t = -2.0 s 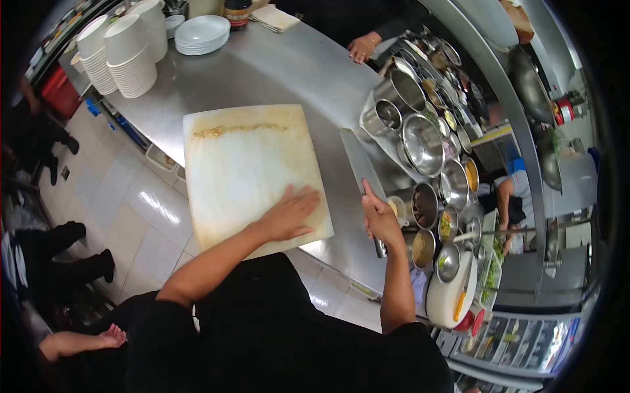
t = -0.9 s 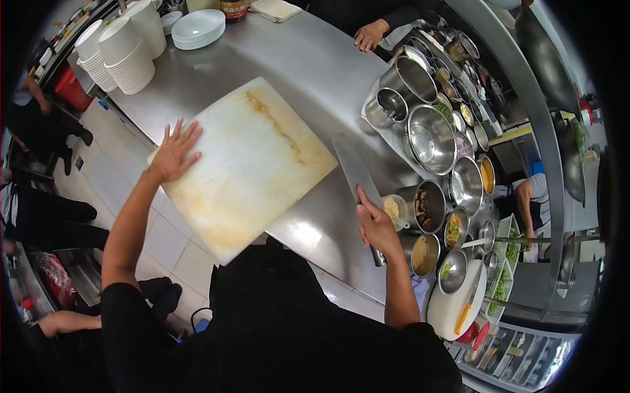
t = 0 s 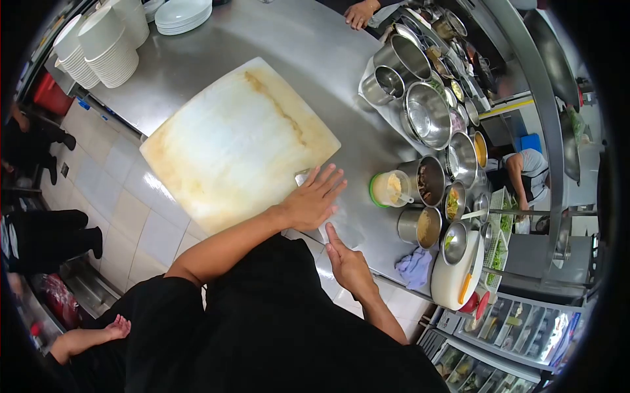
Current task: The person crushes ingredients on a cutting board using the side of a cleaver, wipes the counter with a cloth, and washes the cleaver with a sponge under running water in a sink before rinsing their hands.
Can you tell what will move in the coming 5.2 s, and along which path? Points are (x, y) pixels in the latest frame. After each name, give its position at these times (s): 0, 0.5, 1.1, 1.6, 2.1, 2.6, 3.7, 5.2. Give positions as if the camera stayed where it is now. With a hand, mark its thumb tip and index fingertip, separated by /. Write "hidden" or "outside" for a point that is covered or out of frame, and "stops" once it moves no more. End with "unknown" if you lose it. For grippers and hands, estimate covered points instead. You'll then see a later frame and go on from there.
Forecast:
steel cleaver: (333, 216) (320, 143) (346, 166) (341, 203) (325, 162) (329, 156) (320, 166) (354, 186)
left hand: (335, 209)/(344, 181) (315, 134)/(319, 110) (291, 185)/(276, 155) (330, 202)/(334, 173) (317, 148)/(319, 125) (322, 143)/(323, 120) (314, 155)/(319, 132) (348, 171)/(349, 149)
right hand: (329, 248)/(330, 228) (319, 170)/(313, 152) (352, 192)/(345, 172) (343, 235)/(340, 214) (322, 190)/(317, 170) (328, 181)/(322, 162) (316, 196)/(311, 170) (352, 214)/(347, 196)

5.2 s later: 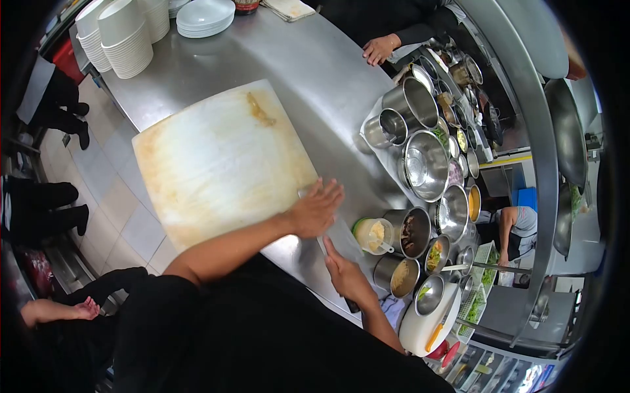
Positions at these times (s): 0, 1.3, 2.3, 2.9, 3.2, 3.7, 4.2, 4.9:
steel cleaver: (335, 230) (317, 203) (342, 221) (336, 226) (310, 165) (313, 159) (313, 153) (325, 210)
left hand: (332, 214)/(338, 191) (311, 186)/(319, 162) unknown
right hand: (327, 258)/(326, 238) (309, 230)/(308, 208) (334, 247)/(334, 227) (331, 255)/(330, 233) (301, 190)/(300, 171) (308, 185)/(304, 167) (306, 182)/(306, 164) (318, 240)/(317, 221)

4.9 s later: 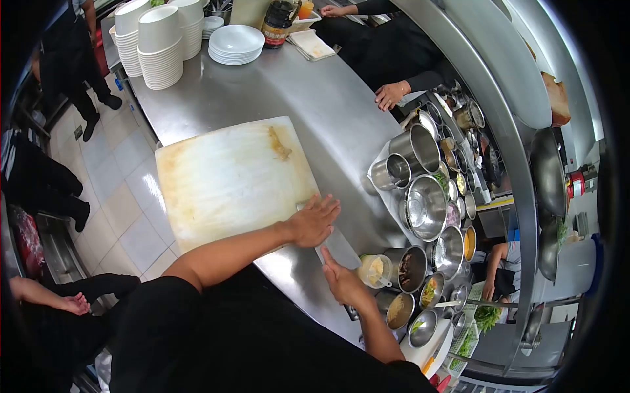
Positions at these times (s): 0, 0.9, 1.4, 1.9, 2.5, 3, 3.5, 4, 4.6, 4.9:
white cutting board: (238, 192) (238, 192) (238, 192) (238, 192) (238, 192) (246, 195) (243, 193) (268, 197) (276, 190) (276, 190)
steel cleaver: (333, 243) (305, 206) (313, 226) (318, 220) (318, 253) (351, 220) (351, 228) (333, 229) (314, 211) (301, 203)
left hand: (330, 227)/(335, 205) (305, 193)/(310, 173) (312, 213)/(320, 191) (316, 207)/(324, 187) (318, 239)/(327, 217) (183, 133)/(169, 119) (175, 200)/(190, 196) (230, 244)/(229, 233) (253, 227)/(253, 214) (298, 202)/(302, 171)
right hand: (325, 270)/(324, 252) (296, 234)/(297, 214) (303, 252)/(303, 232) (306, 242)/(307, 223) (307, 279)/(309, 258) (345, 236)/(346, 221) (348, 248)/(347, 229) (333, 249)/(331, 230) (314, 236)/(315, 218) (294, 229)/(298, 209)

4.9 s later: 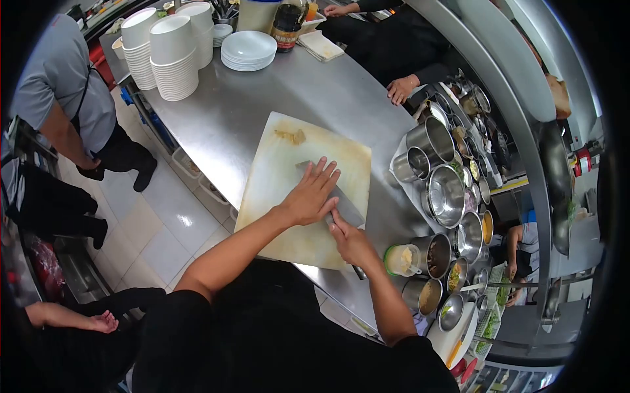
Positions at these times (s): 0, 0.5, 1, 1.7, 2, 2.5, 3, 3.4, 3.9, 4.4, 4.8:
steel cleaver: (338, 201) (326, 170) (336, 171) (352, 165) (354, 185) (329, 191) (353, 157) (349, 134) (348, 153) (337, 144) (332, 137)
right hand: (333, 227)/(334, 208) (317, 190)/(318, 176) (330, 193)/(328, 178) (348, 183)/(342, 167) (352, 209)/(347, 192) (321, 213)/(319, 195) (361, 180)/(360, 191) (348, 154)/(343, 154) (340, 161)/(359, 153) (325, 151)/(349, 140) (324, 146)/(345, 130)

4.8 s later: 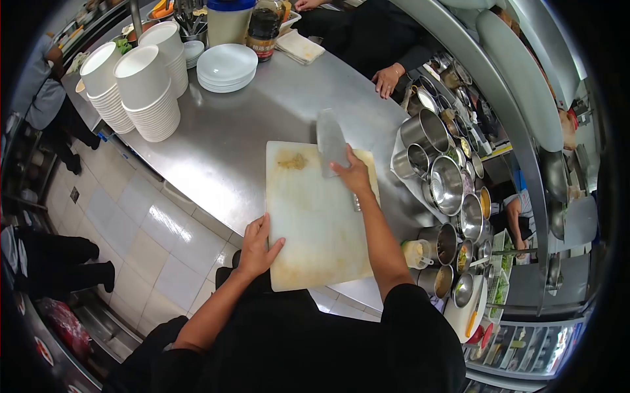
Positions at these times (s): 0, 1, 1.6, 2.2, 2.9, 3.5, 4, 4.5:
steel cleaver: (334, 151) (304, 147) (310, 142) (323, 143) (311, 140) (311, 149) (331, 152) (313, 156)
right hand: (328, 164)/(346, 142) (306, 163)/(321, 137) (308, 155)/(327, 132) (317, 156)/(332, 134) (314, 154)/(324, 127) (312, 163)/(329, 140) (325, 164)/(343, 146) (309, 171)/(334, 155)

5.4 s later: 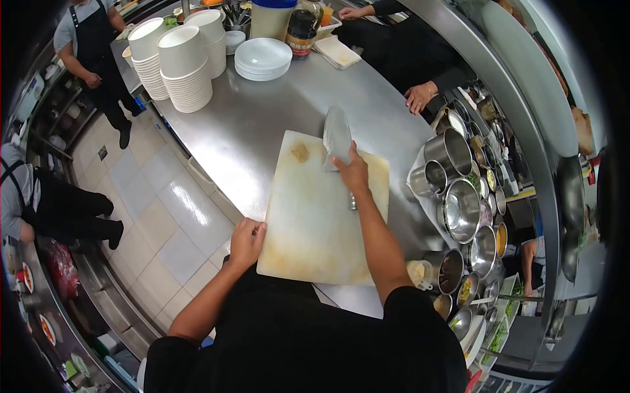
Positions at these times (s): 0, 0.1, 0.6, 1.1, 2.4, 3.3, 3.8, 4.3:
steel cleaver: (339, 147) (326, 145) (278, 152) (145, 198) (357, 158) (339, 143) (296, 139) (156, 164)
yellowish-brown food scraps: (300, 152) (300, 152) (269, 161) (141, 208) (346, 156) (328, 144) (286, 145) (147, 173)
left hand: (264, 226)/(261, 228) (265, 227)/(261, 231) (204, 276)/(206, 284) (192, 315)/(194, 315) (284, 236)/(278, 204) (282, 235)/(273, 203) (237, 232)/(233, 219) (172, 294)/(172, 291)
right hand: (333, 158)/(353, 141) (322, 160)/(343, 140) (278, 168)/(295, 141) (154, 203)/(157, 185) (350, 167)/(366, 157) (333, 152)/(353, 142) (296, 152)/(315, 131) (158, 178)/(173, 156)

